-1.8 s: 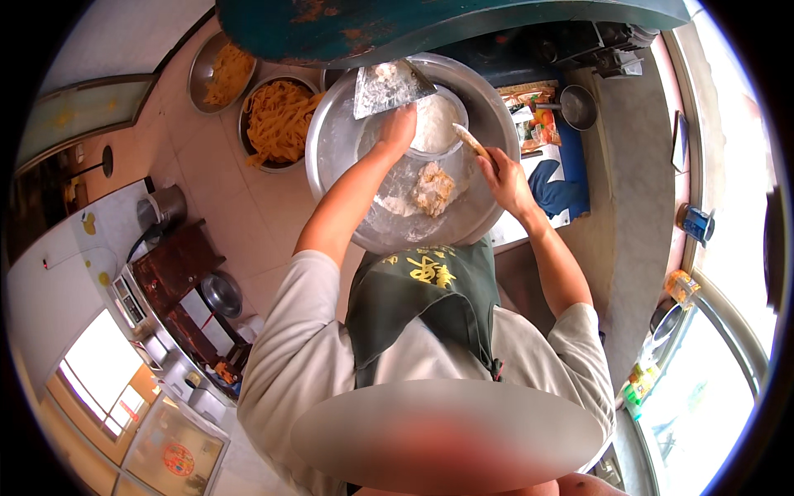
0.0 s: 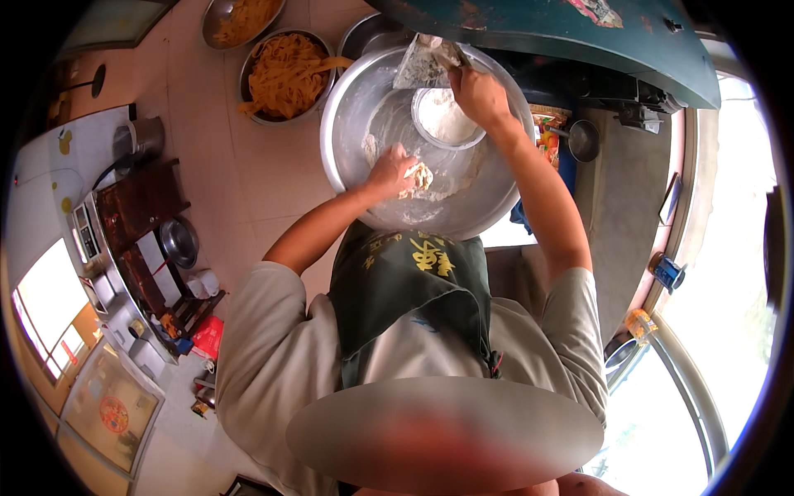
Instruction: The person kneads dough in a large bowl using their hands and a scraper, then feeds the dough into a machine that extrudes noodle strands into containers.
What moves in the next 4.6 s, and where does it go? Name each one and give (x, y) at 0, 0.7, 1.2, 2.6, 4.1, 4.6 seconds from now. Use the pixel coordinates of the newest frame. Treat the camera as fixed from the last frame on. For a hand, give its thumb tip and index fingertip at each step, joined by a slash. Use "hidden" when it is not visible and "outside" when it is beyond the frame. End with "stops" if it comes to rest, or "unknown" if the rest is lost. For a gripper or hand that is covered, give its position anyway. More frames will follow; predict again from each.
lump of dough: (418, 177) (400, 184) (407, 193) (402, 184) (409, 177) (405, 186)
wooden scraper stick: (445, 63) (493, 130) (486, 154) (484, 158) stops
left hand: (410, 179)/(414, 162) (383, 191)/(400, 179) (397, 187)/(406, 181) (389, 208)/(391, 204) (392, 204)/(403, 199) (401, 205)/(406, 199)
right hand: (449, 69)/(462, 81) (496, 144)/(502, 132) (490, 172)/(498, 161) (487, 176)/(496, 167) stops

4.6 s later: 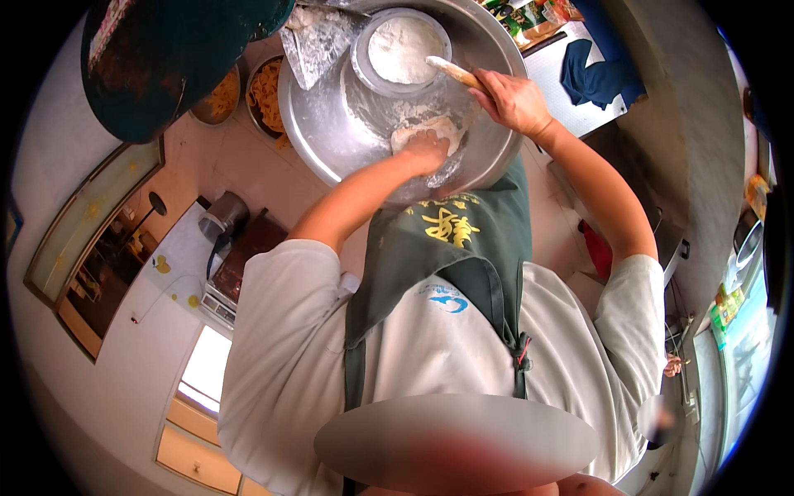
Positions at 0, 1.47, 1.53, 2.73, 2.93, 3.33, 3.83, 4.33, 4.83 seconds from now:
lump of dough: (428, 134) (454, 132) (454, 139) (328, 21) (327, 16) (307, 45) (317, 40) (308, 32) (308, 32)
wooden scraper stick: (457, 73) hidden hidden (358, 10) (355, 8) (331, 14) (336, 23) (339, 11) (335, 17)
left hand: (436, 154)/(440, 144) (456, 152)/(452, 115) (459, 150)/(455, 116) (346, 37)/(328, 29) (345, 29)/(311, 15) (346, 72)/(336, 55) (362, 77)/(356, 60) (374, 149)/(376, 142) (374, 147)/(374, 142)
right hand: (475, 90)/(481, 75) (341, 11)/(353, 12) (356, 15)/(367, 12) (368, 12)/(395, 5) (367, 13)/(393, 4) (332, 18)/(358, 9) (331, 22)/(361, 11) (325, 15)/(354, 1) (331, 27)/(355, 8)

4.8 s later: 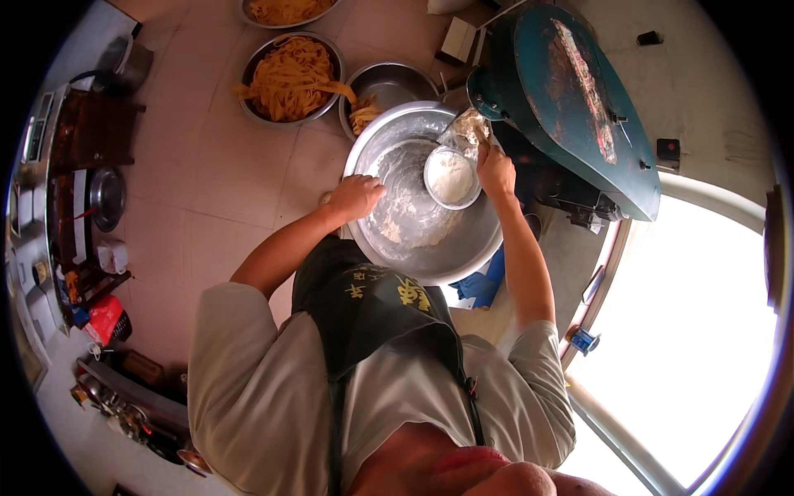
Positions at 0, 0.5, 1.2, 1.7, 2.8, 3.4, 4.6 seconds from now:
wooden scraper stick: (480, 136) hidden hidden hidden hidden (471, 125) (487, 235)
left hand: (374, 193)/(378, 190) (375, 194)/(378, 192) (372, 204)/(375, 201) (383, 222)/(379, 221) (367, 213)/(372, 213) (380, 175)/(380, 175) (413, 211)/(428, 214)
right hand: (477, 138)/(485, 146) (479, 125)/(488, 132) (480, 128)/(486, 140) (475, 143)/(485, 152) (485, 137)/(490, 145) (472, 131)/(477, 142) (477, 246)/(478, 244)

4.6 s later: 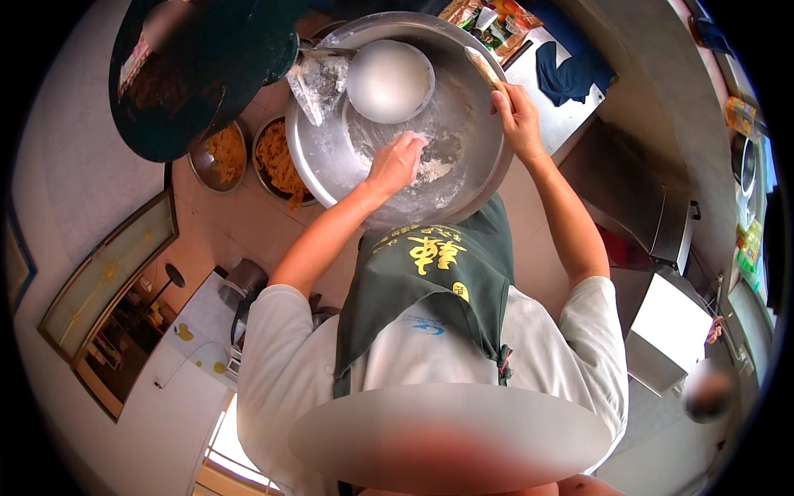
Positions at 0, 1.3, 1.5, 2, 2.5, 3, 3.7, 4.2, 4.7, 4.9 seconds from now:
wooden scraper stick: (486, 72) (478, 85) (481, 83) (480, 83) (481, 84) (473, 83) (324, 70) (323, 55) (335, 67) (322, 56)
left hand: (417, 151)/(426, 138) (361, 85)/(360, 82) (404, 86)/(406, 82) (457, 112)/(463, 106) (467, 125)/(470, 122) (377, 98)/(375, 94) (339, 118)/(323, 98) (339, 124)/(336, 113) (308, 65)/(307, 57) (305, 67)/(304, 56)
right hand: (494, 95)/(495, 89) (485, 105)/(491, 95) (486, 104)/(492, 95) (487, 104)/(493, 95) (487, 104)/(494, 95) (485, 105)/(489, 96) (329, 73)/(349, 68) (326, 66)/(345, 57) (340, 72)/(362, 61) (330, 61)/(350, 53)

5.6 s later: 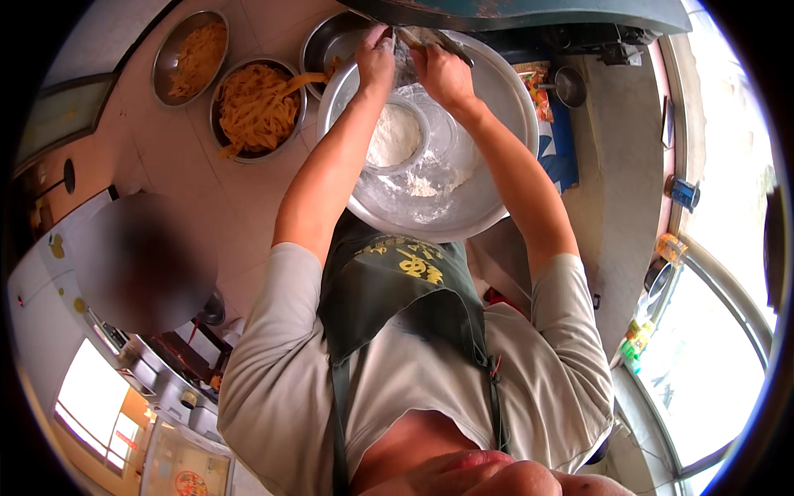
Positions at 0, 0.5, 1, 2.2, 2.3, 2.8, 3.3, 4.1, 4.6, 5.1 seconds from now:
wooden scraper stick: (412, 41) (420, 37) (447, 43) (431, 37) (429, 31) (465, 36) (446, 25) (460, 54) (476, 65) (467, 81)
left hand: (386, 39)/(391, 25) (385, 43)/(388, 26) (380, 66)/(385, 50) (409, 157)/(409, 148) (412, 166)/(406, 159) (431, 171)/(431, 164) (428, 171)/(424, 162) (419, 176)/(417, 169) (413, 179)/(411, 177) (408, 174)/(407, 171)
right hand: (415, 51)/(427, 53) (433, 48)/(442, 55) (446, 54)/(466, 61) (434, 46)/(453, 47) (436, 45)/(458, 48) (462, 43)/(475, 39) (447, 40)/(459, 31) (457, 49)/(474, 51) (481, 89)/(489, 93) (479, 90)/(487, 92)

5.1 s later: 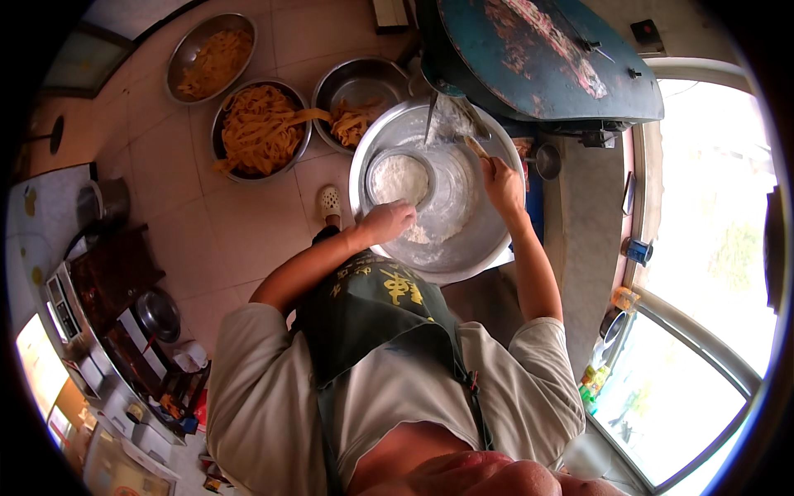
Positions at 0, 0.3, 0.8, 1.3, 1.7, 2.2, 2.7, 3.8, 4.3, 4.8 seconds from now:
wooden scraper stick: (476, 149) (478, 130) (464, 108) (452, 109) (448, 110) (439, 125) (454, 105) (465, 229) (454, 205) hidden
left hand: (413, 220)/(411, 217) (409, 216)/(410, 213) (403, 216)/(404, 213) (399, 219)/(401, 217) (399, 218)/(401, 216) (394, 216)/(396, 214) (398, 217)/(400, 216) (407, 225)/(402, 217) (421, 192)/(423, 190) (417, 158)/(416, 174)
right hand: (485, 158)/(489, 160) (482, 136)/(489, 141) (461, 115)/(467, 122) (458, 120)/(466, 128) (452, 123)/(458, 133) (443, 126)/(452, 137) (458, 112)/(467, 122) (465, 237)/(470, 242) (455, 218)/(459, 209) (440, 208)/(455, 187)

